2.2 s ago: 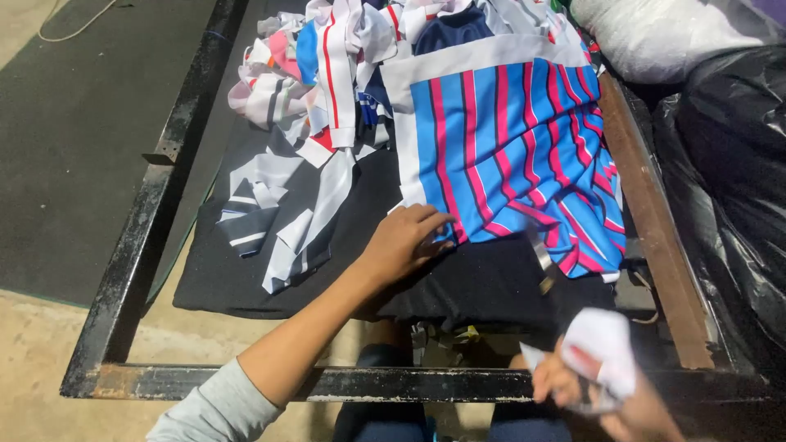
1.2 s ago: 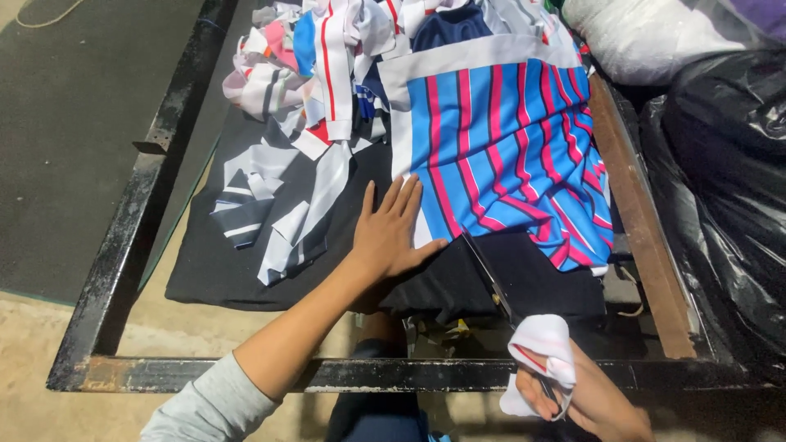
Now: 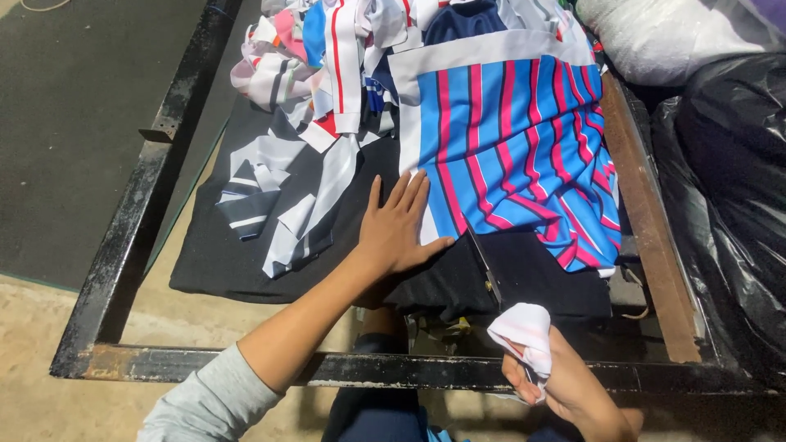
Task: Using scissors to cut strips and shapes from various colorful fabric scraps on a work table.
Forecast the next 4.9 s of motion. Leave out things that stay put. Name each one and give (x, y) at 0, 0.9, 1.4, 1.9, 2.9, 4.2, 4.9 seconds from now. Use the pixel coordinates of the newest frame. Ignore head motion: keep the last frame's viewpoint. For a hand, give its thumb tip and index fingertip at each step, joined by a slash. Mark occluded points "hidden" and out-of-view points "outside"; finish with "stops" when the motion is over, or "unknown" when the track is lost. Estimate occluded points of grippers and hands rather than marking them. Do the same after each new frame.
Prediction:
large scissors with white cloth-wrapped handle: (497, 300) (491, 288) (493, 290) (491, 288) (493, 288) (514, 301) (542, 171)
left hand: (454, 240)/(428, 178) (451, 242)/(447, 226) (454, 244)/(450, 214) (454, 245)/(450, 214) (454, 245)/(451, 215) (427, 209)/(438, 195) (404, 198)/(418, 202)
right hand: (502, 342)/(510, 361) (497, 322)/(503, 348) (495, 323)/(502, 356) (498, 327)/(500, 348) (496, 324)/(502, 338) (562, 369)/(532, 394) (504, 190)/(518, 190)

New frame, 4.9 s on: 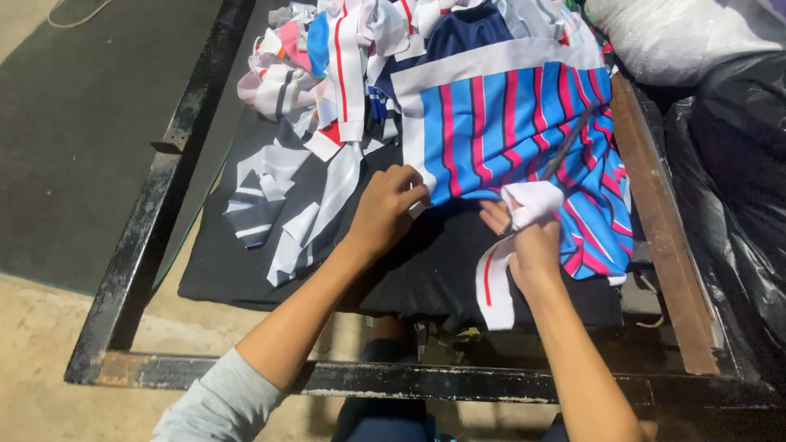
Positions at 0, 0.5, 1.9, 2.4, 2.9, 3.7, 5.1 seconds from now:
large scissors with white cloth-wrapped handle: (548, 176) (577, 216) (571, 202) (558, 176) (538, 189) (544, 189) hidden
blue and pink striped fabric with white border: (516, 140) (517, 152) (526, 158) (527, 150) (525, 155) (526, 157) (523, 167)
left hand: (408, 204)/(421, 208) (448, 235)/(444, 205) (446, 240)/(444, 220) (448, 220)/(436, 219) (459, 249)/(441, 190) (454, 240)/(462, 202) (463, 257)/(445, 186)
right hand: (508, 195)/(524, 195) (525, 249)/(528, 234) (532, 256)/(518, 240) (513, 231)/(513, 205) (509, 240)/(504, 216) (513, 234)/(507, 211) unknown

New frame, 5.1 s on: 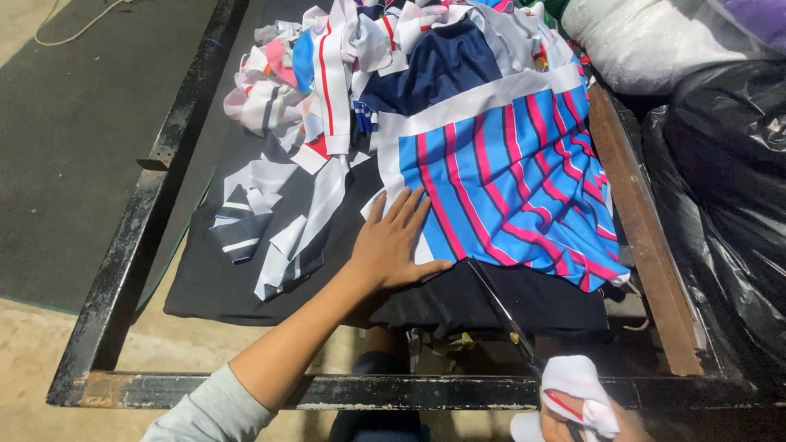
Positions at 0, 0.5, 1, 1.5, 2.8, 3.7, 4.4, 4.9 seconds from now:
large scissors with white cloth-wrapped handle: hidden (520, 334) (515, 332) (513, 327) (497, 315) (491, 306) (486, 298) (493, 311)
left hand: (450, 265)/(431, 195) (453, 268)/(426, 192) (454, 269)/(427, 192) (453, 269)/(426, 192) (452, 270)/(425, 192) (452, 270)/(425, 192) (453, 272)/(431, 194) (438, 247)/(443, 232)

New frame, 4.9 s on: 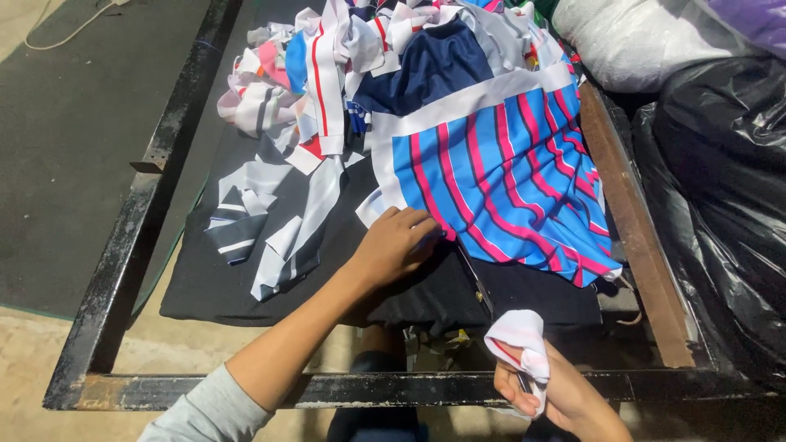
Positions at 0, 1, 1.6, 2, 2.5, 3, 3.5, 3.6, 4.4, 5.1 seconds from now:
large scissors with white cloth-wrapped handle: (488, 308) (493, 315) (490, 306) (510, 310) (490, 304) (484, 299) (485, 297) (485, 297) (476, 290) (472, 287)
left hand: (432, 246)/(437, 231) (436, 245)/(433, 230) (440, 255)/(417, 192) (438, 255)/(410, 191) stops
right hand: (497, 343)/(501, 372) (501, 348)/(502, 378) (502, 348)/(499, 356) (522, 351)/(525, 379) (504, 344)/(505, 369) (495, 339)/(495, 347) (496, 340)/(494, 344) (494, 344)/(493, 352) (485, 331)/(488, 337) (478, 322)/(484, 340)

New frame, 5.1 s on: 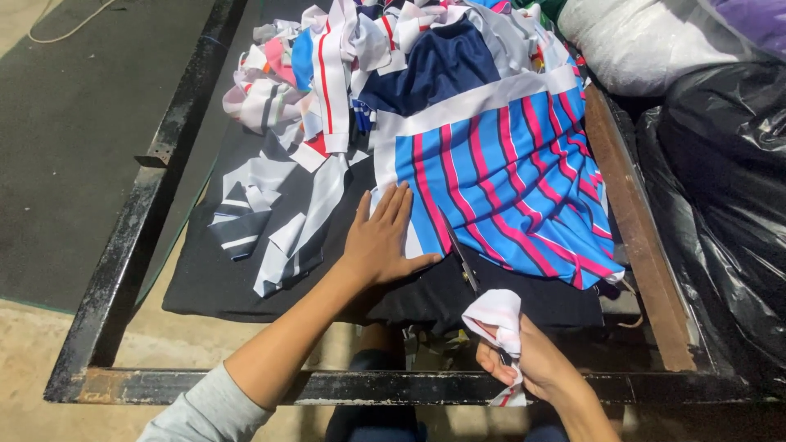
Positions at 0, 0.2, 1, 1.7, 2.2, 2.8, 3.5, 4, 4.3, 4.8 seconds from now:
large scissors with white cloth-wrapped handle: (474, 287) (473, 285) (474, 284) (469, 277) (466, 274) (463, 267) (494, 314) (515, 229) (528, 175) (541, 211)
blue and pink striped fabric with white border: (497, 173) (497, 173) (497, 173) (497, 173) (497, 173) (497, 173) (516, 193) (517, 188) (531, 167) (514, 186)
left hand: (441, 258)/(410, 191) (440, 257)/(410, 190) (441, 257)/(410, 190) (440, 258)/(410, 192) (440, 259)/(410, 191) (440, 259)/(410, 191) (399, 227)/(411, 196) (401, 235)/(409, 199) (402, 212)/(421, 187) (429, 237)/(429, 198)
right hand: (480, 323)/(486, 340) (484, 329)/(487, 342) (487, 330)/(488, 324) (475, 309)/(480, 323) (470, 305)/(472, 310) (462, 296)/(466, 304) (511, 353)/(528, 398) (509, 271)/(504, 260) (489, 219)/(486, 222) (517, 259)/(506, 230)

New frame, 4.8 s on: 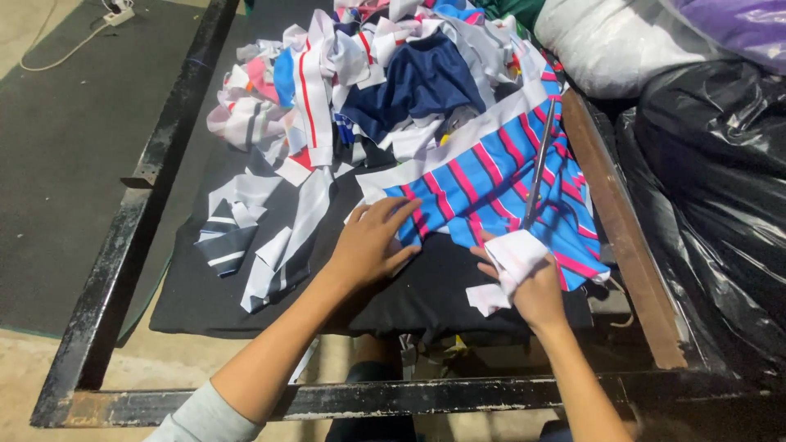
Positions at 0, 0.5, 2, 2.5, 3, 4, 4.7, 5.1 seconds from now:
large scissors with white cloth-wrapped handle: (528, 215) (536, 216) (509, 313) (497, 316) (493, 312) (488, 309) stops
left hand: (418, 244)/(417, 205) (394, 239)/(405, 210) (430, 257)/(393, 196) (431, 261)/(382, 193) stops
right hand: (507, 263)/(496, 234) (495, 257)/(489, 253) (515, 356)/(517, 369) (519, 349)/(538, 407) (506, 351)/(523, 378) (504, 349)/(502, 347) stops

